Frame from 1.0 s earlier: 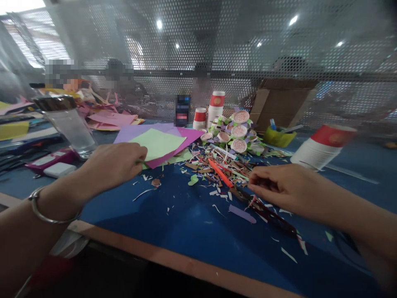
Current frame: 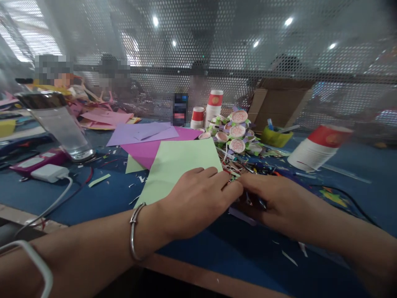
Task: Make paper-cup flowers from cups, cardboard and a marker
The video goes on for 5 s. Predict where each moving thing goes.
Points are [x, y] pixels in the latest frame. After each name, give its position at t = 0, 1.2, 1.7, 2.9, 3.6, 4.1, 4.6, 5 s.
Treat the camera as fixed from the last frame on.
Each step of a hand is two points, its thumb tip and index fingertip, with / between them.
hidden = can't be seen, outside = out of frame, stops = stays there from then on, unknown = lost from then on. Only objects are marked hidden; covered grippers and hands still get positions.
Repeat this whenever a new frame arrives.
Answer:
light green paper sheet: [183, 172] [172, 149] [150, 155] stops
red and white paper cup: [215, 99] [215, 99] [215, 99] [220, 89] [201, 96] [188, 132] [185, 129] [182, 127]
red and white paper cup: hidden hidden hidden hidden [218, 98] [218, 98] [217, 100] [217, 88]
left hand: [225, 194]/[227, 197] [182, 181]/[192, 183] [153, 167]/[168, 160] [223, 92]/[216, 75] [206, 95]/[202, 82] [217, 100]/[214, 97] [224, 93]/[221, 89] [220, 80]/[218, 77]
right hand: [241, 201]/[244, 206] [236, 197]/[232, 204] [236, 197]/[231, 204] [240, 194]/[240, 205] stops

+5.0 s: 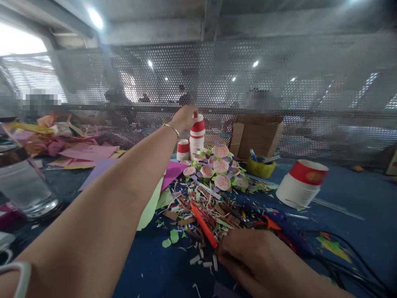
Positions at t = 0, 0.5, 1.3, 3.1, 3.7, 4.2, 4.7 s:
red and white paper cup: [162, 167] [156, 166] hidden [178, 226] [165, 230] [155, 213] [173, 225]
red and white paper cup: [197, 125] [200, 134] [182, 206] stops
dark-handled scissors: hidden hidden hidden [240, 276] [227, 254] [216, 235] [232, 263]
left hand: [199, 119]/[197, 116] [193, 125]/[192, 126] [174, 173]/[175, 170] [188, 230]/[187, 200] [182, 227]/[183, 204] [176, 217]/[174, 193] [187, 231]/[183, 200]
right hand: [227, 255]/[228, 272] [227, 239]/[222, 246] [221, 244]/[220, 250] [253, 293]/[252, 287] unknown

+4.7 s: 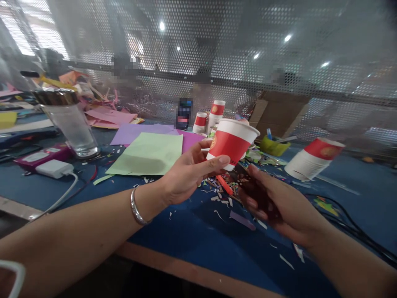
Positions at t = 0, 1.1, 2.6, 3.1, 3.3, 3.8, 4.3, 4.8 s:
red and white paper cup: [231, 144] [227, 147] [239, 153] [248, 157] [245, 158] [240, 160] [237, 168] [247, 161]
dark-handled scissors: [256, 190] [254, 192] [255, 198] [259, 198] [257, 198] [254, 200] [250, 200] [257, 195]
left hand: [232, 158]/[220, 145] [225, 160]/[215, 138] [228, 175]/[216, 157] [234, 178]/[225, 162] [235, 177]/[224, 159] [225, 179]/[229, 164] [227, 183]/[225, 170] [240, 180]/[229, 167]
right hand: [243, 166]/[238, 185] [244, 172]/[247, 193] [241, 178]/[241, 200] [248, 173]/[242, 197] [247, 170]/[239, 195] [244, 170]/[238, 198] [240, 174]/[238, 203] [249, 173]/[247, 203]

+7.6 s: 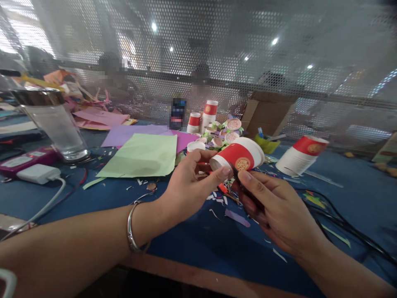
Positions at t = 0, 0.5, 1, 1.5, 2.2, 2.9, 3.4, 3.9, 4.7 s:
red and white paper cup: [238, 158] [240, 156] [244, 156] [240, 156] [236, 149] [237, 158] [237, 159] [241, 157] [237, 157]
left hand: [233, 169]/[220, 158] [233, 174]/[220, 157] [234, 172]/[222, 152] [228, 161]/[217, 160] [233, 160]/[213, 154] [234, 170]/[216, 161] [234, 177]/[219, 163] [238, 172]/[219, 162] [236, 169]/[219, 159]
right hand: [237, 170]/[242, 195] [238, 174]/[241, 200] [240, 173]/[238, 195] [235, 173]/[234, 193] [238, 171]/[242, 197] [238, 172]/[239, 199] [238, 175]/[241, 201] [242, 172]/[240, 193] [242, 172]/[238, 195]

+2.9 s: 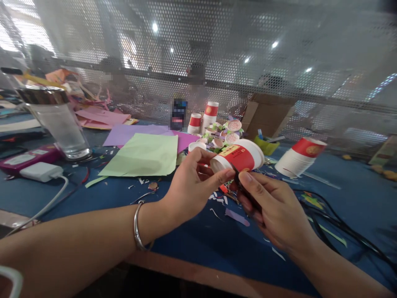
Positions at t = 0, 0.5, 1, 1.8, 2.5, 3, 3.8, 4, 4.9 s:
left hand: [236, 170]/[218, 161] [236, 177]/[221, 163] [240, 171]/[221, 162] [238, 169]/[221, 159] [237, 174]/[222, 160] [230, 183]/[228, 161] [236, 170]/[218, 163] [236, 176]/[219, 164] [238, 171]/[217, 156]

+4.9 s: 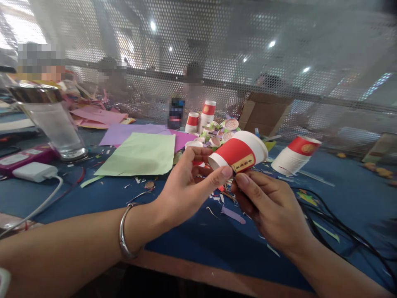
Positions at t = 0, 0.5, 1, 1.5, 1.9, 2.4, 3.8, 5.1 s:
left hand: [233, 169]/[213, 155] [231, 180]/[217, 167] [228, 184]/[219, 165] [231, 168]/[213, 161] [232, 180]/[214, 168] [231, 184]/[218, 167] [233, 180]/[217, 166] [234, 179]/[217, 165]
right hand: [236, 175]/[234, 195] [233, 177]/[235, 199] [235, 179]/[234, 201] [235, 176]/[233, 197] [234, 179]/[237, 202] [234, 179]/[235, 203] [236, 181]/[239, 205] [239, 178]/[244, 208]

